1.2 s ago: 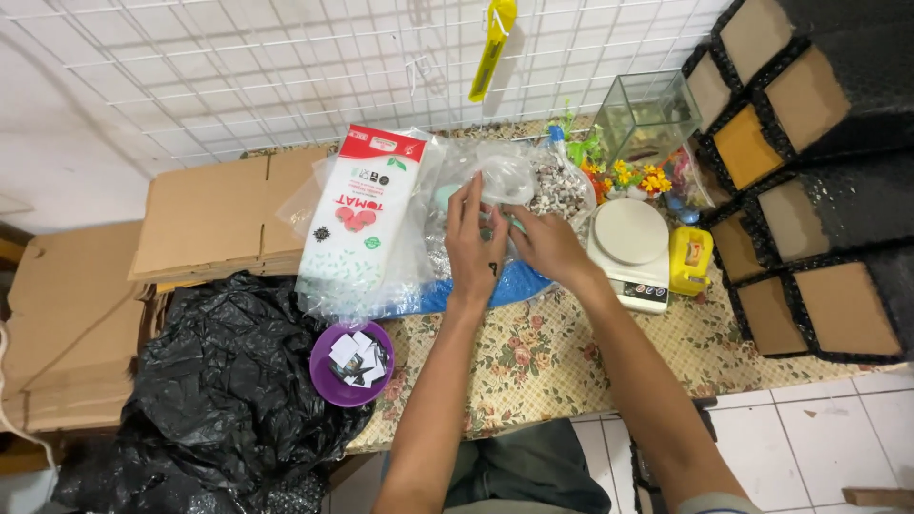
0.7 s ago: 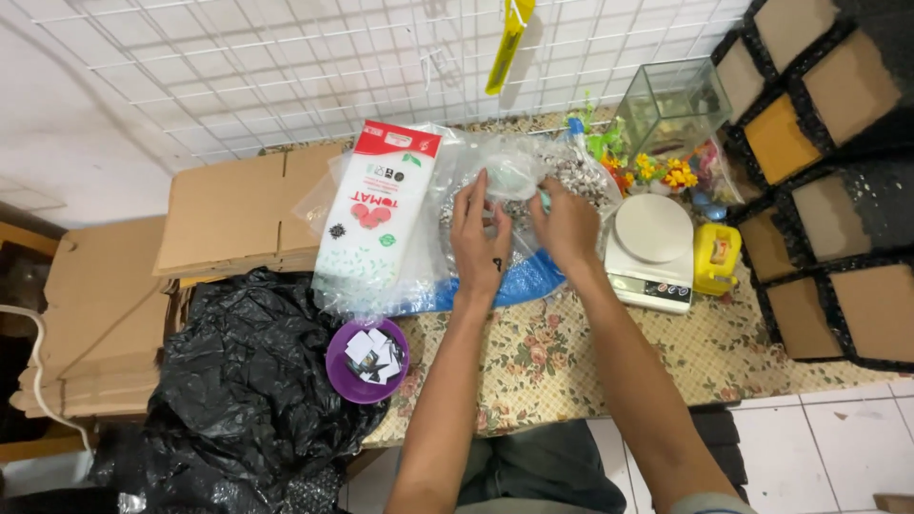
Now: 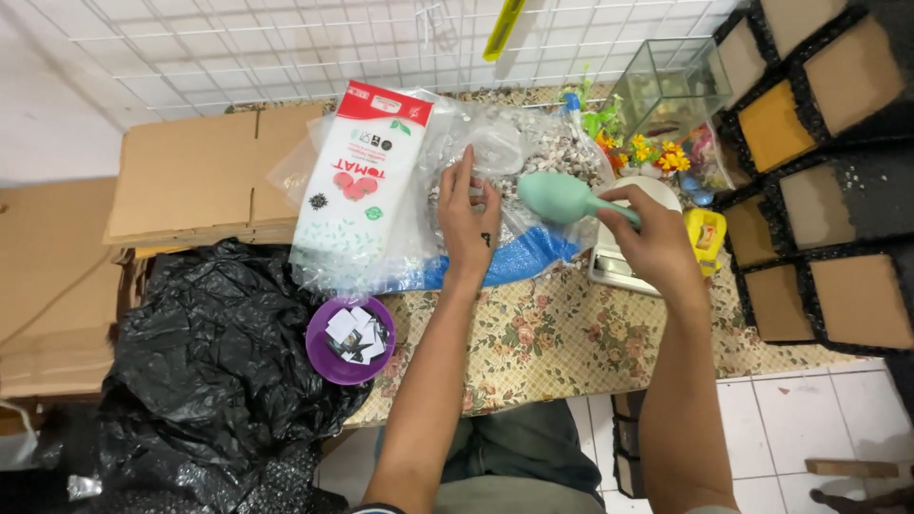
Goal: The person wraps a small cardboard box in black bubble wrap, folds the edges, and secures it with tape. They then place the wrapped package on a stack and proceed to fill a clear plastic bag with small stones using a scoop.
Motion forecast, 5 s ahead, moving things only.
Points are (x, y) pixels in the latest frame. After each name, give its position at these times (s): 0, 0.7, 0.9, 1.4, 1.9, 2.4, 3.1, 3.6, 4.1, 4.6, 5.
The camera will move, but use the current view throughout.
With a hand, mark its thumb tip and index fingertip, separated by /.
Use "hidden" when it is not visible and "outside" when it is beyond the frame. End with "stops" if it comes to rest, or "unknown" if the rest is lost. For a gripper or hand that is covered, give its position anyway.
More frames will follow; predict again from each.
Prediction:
mint green plastic scoop: (568, 201) (549, 204) (575, 211) (580, 195) (556, 180) (580, 163) (589, 191) (561, 171) (606, 168) (536, 158) (590, 175)
small clear plastic bag: (494, 154) (484, 157) (476, 154) (456, 153) (476, 165) (491, 178) (490, 167) (489, 170) (490, 177) stops
left hand: (485, 185)/(468, 148) (484, 187)/(461, 154) (510, 177)/(448, 144) (475, 171)/(458, 150) (505, 176)/(459, 136) (522, 183)/(485, 149) (509, 179)/(468, 135) (504, 178)/(475, 141) (510, 183)/(487, 149) (508, 184)/(482, 148) (498, 186)/(498, 161)
right hand: (599, 213)/(600, 200) (584, 216)/(578, 206) (608, 210)/(601, 203) (595, 216)/(600, 200) (566, 202)/(568, 179) (605, 186)/(604, 154) (601, 204)/(609, 190) (569, 191)/(578, 181) (617, 188)/(629, 176) (555, 176)/(548, 152) (600, 189)/(616, 170)

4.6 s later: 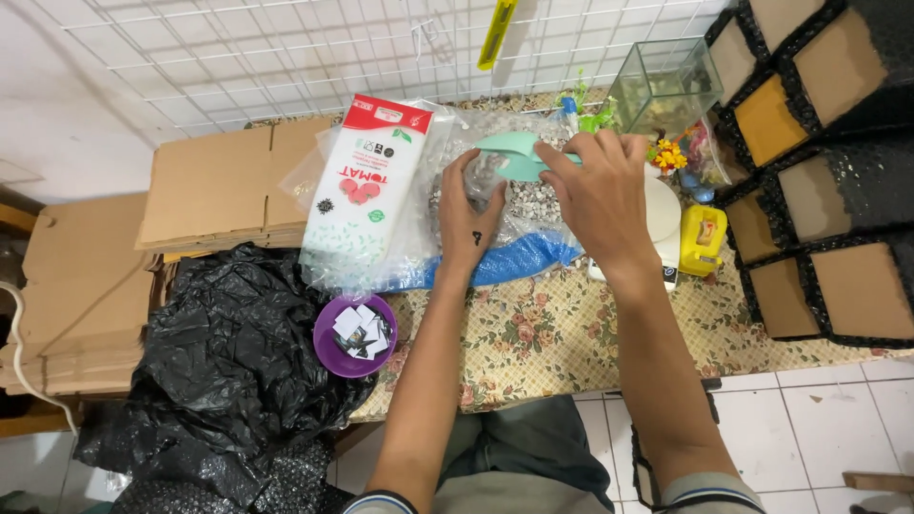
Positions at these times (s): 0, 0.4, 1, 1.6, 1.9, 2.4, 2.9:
mint green plastic scoop: (524, 156) (579, 171) (552, 180) (598, 168) (530, 167) (524, 158) (600, 195)
left hand: (502, 183)/(476, 149) (493, 185)/(492, 161) (495, 180)/(484, 178) (486, 186)/(484, 159) (494, 193)/(479, 150) (495, 186)/(475, 151) (499, 187)/(489, 173)
right hand: (544, 172)/(535, 149) (589, 184)/(605, 166) (562, 193)/(572, 181) (614, 190)/(627, 174) (546, 181)/(556, 162) (544, 175)/(545, 156) (608, 203)/(621, 195)

